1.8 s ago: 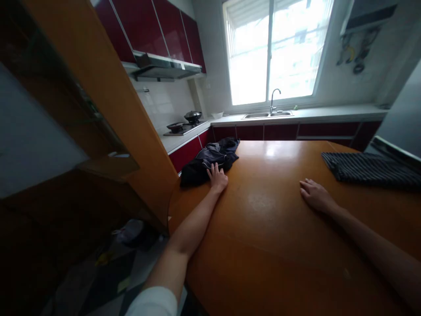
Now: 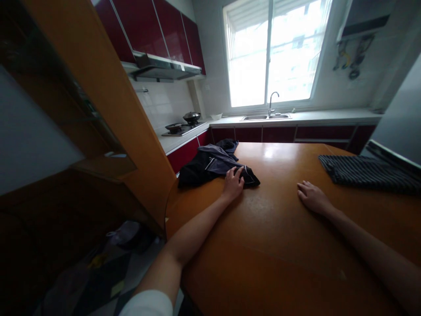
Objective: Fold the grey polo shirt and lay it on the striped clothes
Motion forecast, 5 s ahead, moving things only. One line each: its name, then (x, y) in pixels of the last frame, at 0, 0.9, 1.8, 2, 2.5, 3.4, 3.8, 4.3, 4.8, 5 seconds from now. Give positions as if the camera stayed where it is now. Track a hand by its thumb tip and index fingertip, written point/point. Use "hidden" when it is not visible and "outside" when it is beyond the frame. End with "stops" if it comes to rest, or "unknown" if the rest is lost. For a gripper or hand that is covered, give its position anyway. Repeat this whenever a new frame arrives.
grey polo shirt: (222, 163) (222, 163) (222, 164) (222, 164) (222, 164) (222, 164) (224, 165) (231, 170) stops
left hand: (242, 177)/(243, 167) (251, 183)/(251, 175) (248, 181)/(249, 178) (249, 182)/(250, 178) (249, 183)/(251, 178) (248, 183)/(250, 178) (250, 187)/(256, 180) (257, 194)/(264, 191) stops

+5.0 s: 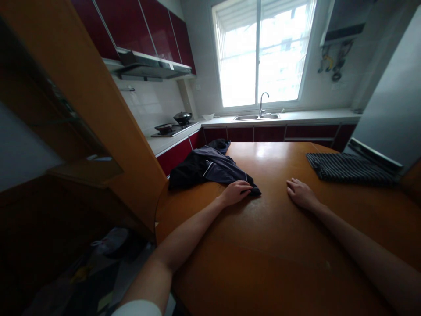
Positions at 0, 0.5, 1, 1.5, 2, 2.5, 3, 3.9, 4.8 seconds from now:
grey polo shirt: (222, 171) (222, 171) (221, 171) (220, 170) (230, 177) (242, 186) (258, 185) (240, 183) (244, 179)
left hand: (251, 192)/(254, 190) (248, 186)/(242, 194) (245, 184)/(239, 192) (235, 180)/(240, 176) (254, 196)/(265, 194) (230, 179)/(231, 177) (240, 206)/(248, 191) (214, 172)/(217, 168) (255, 202)/(262, 191)
right hand: (287, 188)/(287, 183) (288, 187)/(286, 182) (287, 188)/(286, 183) (287, 188)/(286, 182) (270, 197)/(263, 183) (275, 196)/(269, 195) (294, 184)/(290, 179) (286, 188)/(285, 188) (284, 186)/(279, 179)

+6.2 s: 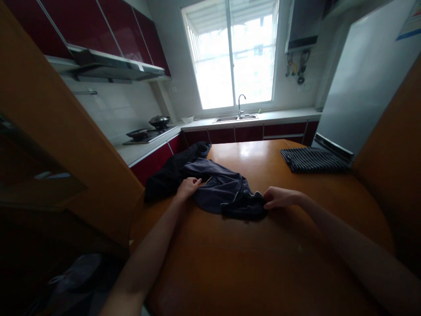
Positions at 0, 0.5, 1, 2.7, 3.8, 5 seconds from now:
grey polo shirt: (224, 190) (231, 188) (233, 179) (230, 178) (229, 198) (247, 175)
left hand: (201, 180)/(200, 186) (215, 189)/(212, 185) (202, 176)/(202, 171) (216, 184)/(224, 181) unknown
right hand: (266, 209)/(269, 210) (275, 175)/(275, 176) (289, 167)/(287, 165) (268, 178)/(264, 178) (266, 171)/(267, 168) (269, 159)/(269, 164)

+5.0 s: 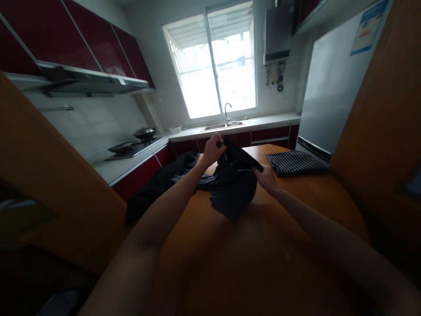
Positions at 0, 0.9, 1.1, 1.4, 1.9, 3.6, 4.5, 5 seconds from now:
grey polo shirt: (232, 186) (236, 149) (241, 168) (235, 199) (234, 205) (237, 209) (232, 199) (233, 203)
left hand: (222, 146)/(222, 141) (168, 39)/(170, 28) (189, 76)/(190, 76) (211, 142)/(210, 135) (215, 178)/(217, 174) (185, 165)/(184, 164) (193, 259)/(198, 247) (168, 249)/(176, 247)

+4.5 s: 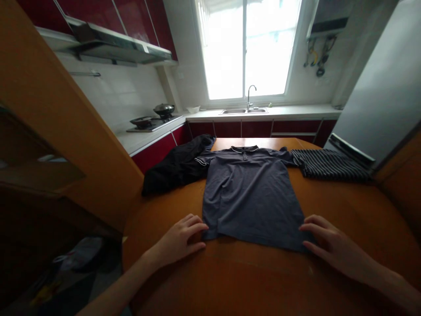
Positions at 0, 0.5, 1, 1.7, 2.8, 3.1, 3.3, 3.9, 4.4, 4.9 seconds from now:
grey polo shirt: (250, 191) (252, 197) (254, 221) (248, 209) (248, 209) (249, 212) (249, 211) (248, 207) stops
left hand: (204, 243)/(210, 233) (181, 229)/(189, 229) (181, 260)/(181, 262) (205, 159)/(202, 158) (196, 168)/(196, 165) (212, 159)/(211, 157) (222, 158)/(220, 157) (232, 155)/(230, 154) (246, 163)/(244, 157) (244, 172)/(244, 164)
right hand: (305, 241)/(299, 234) (338, 246)/(329, 248) (354, 286)/(346, 278) (281, 165)/(282, 158) (286, 163)/(286, 157) unknown

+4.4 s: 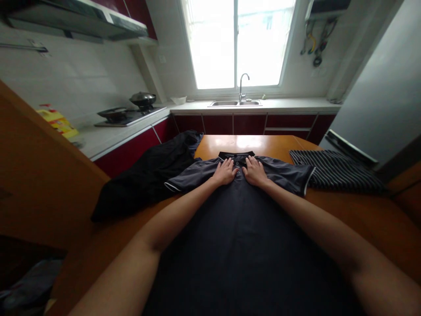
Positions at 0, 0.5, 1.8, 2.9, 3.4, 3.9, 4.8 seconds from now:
grey polo shirt: (242, 221) (242, 221) (242, 221) (244, 238) (245, 259) (248, 298) (247, 253)
left hand: (238, 169)/(235, 161) (236, 184)/(235, 171) (199, 227)/(199, 209) outside outside outside (281, 187)/(277, 176)
right hand: (243, 167)/(245, 157) (254, 173)/(253, 166) (269, 246)/(261, 224) outside unknown

